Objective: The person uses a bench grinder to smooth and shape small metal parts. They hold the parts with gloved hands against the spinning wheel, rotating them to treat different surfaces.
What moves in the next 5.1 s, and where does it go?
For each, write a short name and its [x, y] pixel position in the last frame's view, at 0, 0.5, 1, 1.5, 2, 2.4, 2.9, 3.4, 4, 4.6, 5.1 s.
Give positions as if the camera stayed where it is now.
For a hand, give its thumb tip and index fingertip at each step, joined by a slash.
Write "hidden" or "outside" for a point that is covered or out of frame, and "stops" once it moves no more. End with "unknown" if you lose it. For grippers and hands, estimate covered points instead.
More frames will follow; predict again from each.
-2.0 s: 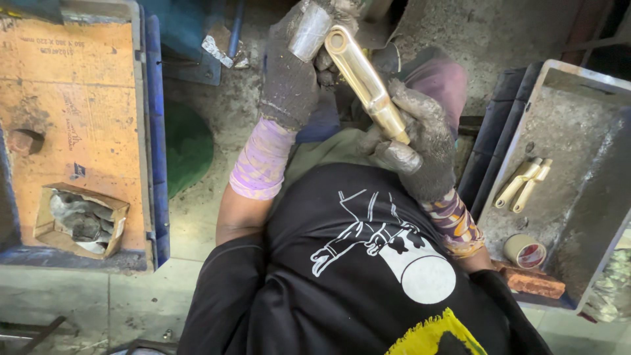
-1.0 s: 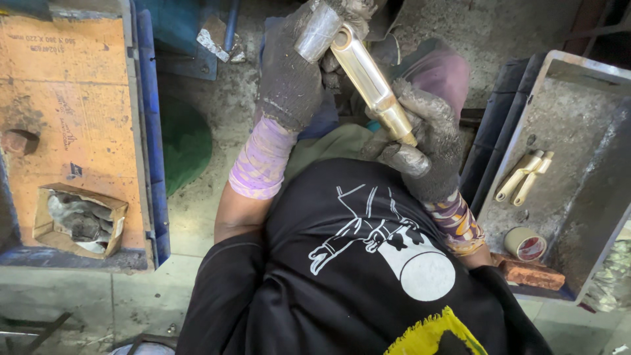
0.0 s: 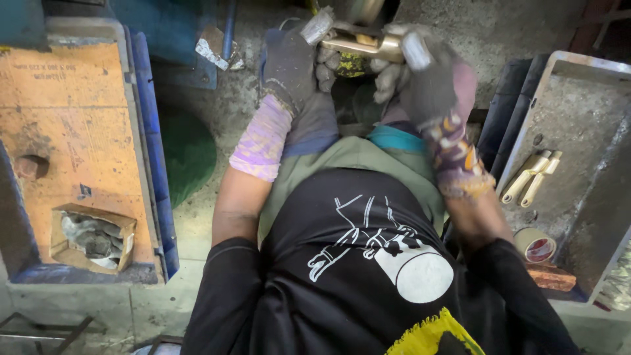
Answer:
brass lever handle: [363, 45] [357, 37] [352, 42] [353, 40] [353, 40] [354, 40] [351, 40] [357, 41] [374, 52] [369, 87] [372, 105]
left hand: [323, 17]/[334, 32] [326, 13]/[328, 33] [317, 21]/[324, 30] [318, 18]/[328, 25] [321, 12]/[327, 26] [321, 8]/[324, 33] [304, 27]/[322, 20] [312, 30]/[329, 27] [342, 15]/[343, 45] [307, 39]/[318, 19] [308, 49]/[337, 43]
right hand: [419, 38]/[398, 29] [410, 27]/[390, 33] [400, 69]/[417, 48] [400, 66]/[413, 50] [403, 62]/[409, 51] [400, 66]/[410, 51] [402, 66]/[412, 47] [405, 64]/[417, 47] [422, 47]/[395, 52] [408, 132]/[405, 93] [397, 160]/[418, 115]

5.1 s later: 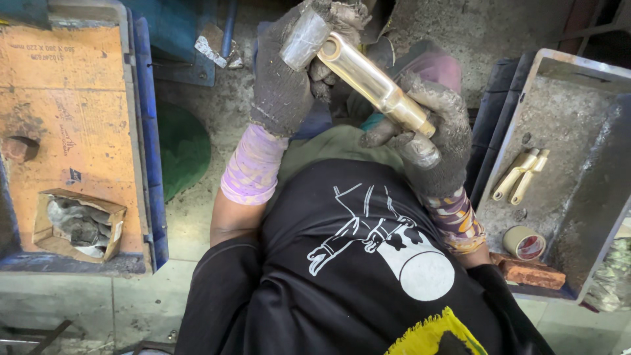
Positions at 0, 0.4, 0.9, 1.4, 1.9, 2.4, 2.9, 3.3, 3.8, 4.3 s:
brass lever handle: [375, 84] [370, 81] [372, 81] [372, 45] [363, 32] [355, 35] [354, 29] stops
left hand: [315, 27]/[342, 22] [307, 28]/[313, 9] [310, 27]/[327, 21] [324, 8]/[348, 16] [334, 2]/[334, 26] [326, 11]/[330, 28] [318, 17]/[327, 22] [319, 10]/[329, 24] [321, 6]/[326, 22] [315, 9]/[327, 14]
right hand: [399, 137]/[419, 95] [394, 142]/[407, 95] [396, 136]/[407, 87] [427, 60]/[408, 38] [409, 21]/[391, 31] [400, 54]/[408, 46] [406, 58]/[419, 40] [405, 63]/[416, 43] [410, 65]/[416, 45] [409, 56]/[415, 41]

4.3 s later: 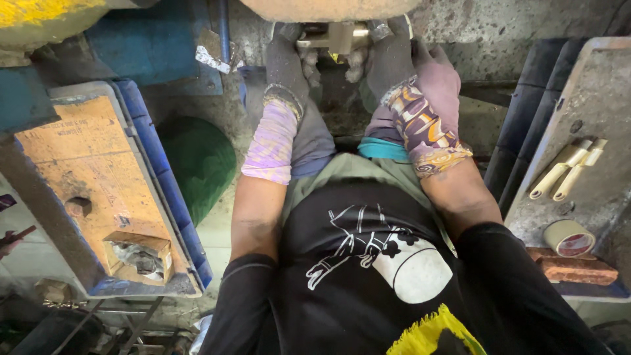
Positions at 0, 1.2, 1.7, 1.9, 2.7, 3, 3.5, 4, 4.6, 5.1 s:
brass lever handle: [335, 39] [351, 44] [358, 94] [362, 127] [359, 159] [356, 157] [354, 163] [348, 141] [347, 52] [333, 43]
left hand: [288, 30]/[303, 34] [310, 17]/[322, 34] [304, 86]/[322, 79] [309, 135]/[322, 109] [315, 197]/[320, 161] [314, 200]/[317, 161] [308, 196]/[317, 161] [285, 150]/[312, 127] [312, 34]/[322, 49] [293, 29]/[306, 35]
right hand: [403, 66]/[411, 44] [395, 56]/[405, 40] [424, 72]/[395, 66] [395, 123]/[403, 101] [405, 124]/[404, 114] [395, 123]/[401, 109] [404, 133]/[400, 118] [416, 120]/[384, 106] [396, 23]/[381, 30] [400, 57]/[412, 48]

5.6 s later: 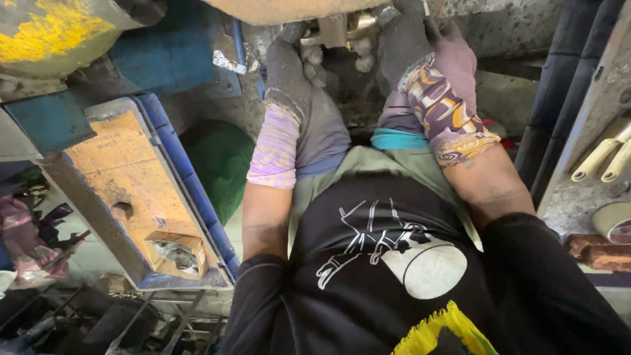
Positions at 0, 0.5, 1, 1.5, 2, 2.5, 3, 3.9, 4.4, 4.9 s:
brass lever handle: [338, 34] [340, 31] [354, 34] [350, 95] [302, 141] [220, 137] [177, 158] [123, 185] stops
left hand: [292, 27]/[307, 21] [293, 37]/[313, 21] [306, 21]/[323, 39] [295, 111]/[313, 90] [244, 165]/[258, 142] [172, 187]/[176, 170] [125, 193]/[118, 200] [237, 141]/[226, 132] [260, 128]/[250, 114] [260, 127]/[247, 110]
right hand: [418, 43]/[431, 33] [421, 41]/[432, 33] [402, 31]/[406, 25] [393, 97]/[384, 78] [320, 159]/[311, 133] [318, 128]/[313, 116] [392, 86]/[380, 82] [462, 85]/[434, 80] [566, 144]/[571, 143] [532, 150]/[553, 144]

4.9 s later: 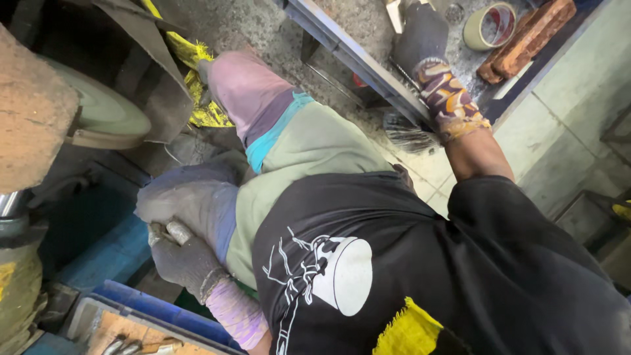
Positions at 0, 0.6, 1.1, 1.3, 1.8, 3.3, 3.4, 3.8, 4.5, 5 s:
brass lever handle: [395, 14] [391, 18] [389, 8] outside [179, 106] [169, 125] [170, 123] [162, 119] [168, 116] [198, 141]
left hand: [173, 221]/[155, 219] [173, 216]/[155, 215] [174, 216]/[155, 215] [173, 215]/[155, 214] [160, 193]/[165, 174] [174, 124]/[192, 118] [174, 124]/[187, 117] [162, 130]/[183, 130] [171, 121]/[191, 116] [191, 142]/[190, 130]
right hand: [398, 33]/[404, 14] [392, 36]/[399, 17] outside outside [245, 31]/[241, 17] [191, 73]/[175, 49] [195, 73]/[177, 48] [209, 83]/[178, 66] [187, 76]/[183, 56] [200, 119]/[201, 122]

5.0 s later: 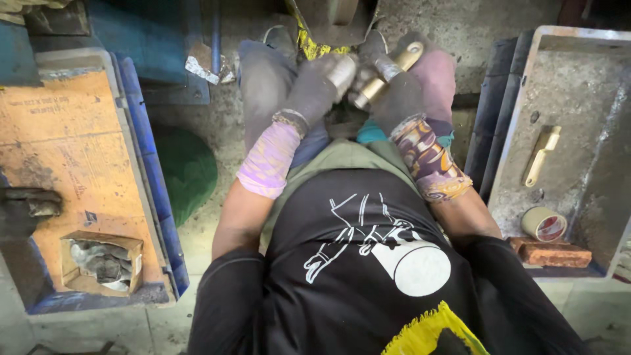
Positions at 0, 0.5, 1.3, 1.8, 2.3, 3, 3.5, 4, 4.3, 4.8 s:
brass lever handle: [388, 75] [353, 75] [334, 37] [331, 36] [331, 34] [322, 41] [346, 84] [372, 74] [365, 67] [356, 55]
left hand: [338, 66]/[344, 59] [312, 46]/[324, 42] [308, 26]/[317, 3] [309, 17]/[307, 7] [317, 9]/[309, 1] [301, 26]/[295, 16] [355, 91]/[338, 54] [291, 82]/[279, 52] [309, 68]/[302, 46] [321, 28]/[333, 53]
right hand: [373, 64]/[362, 65] [382, 60]/[357, 75] [340, 66]/[347, 53] [363, 56]/[381, 48] [352, 59]/[362, 45] [331, 68]/[335, 68] [353, 109]/[347, 63] [370, 110]/[381, 68] [365, 104]/[377, 57] [367, 89]/[373, 67]

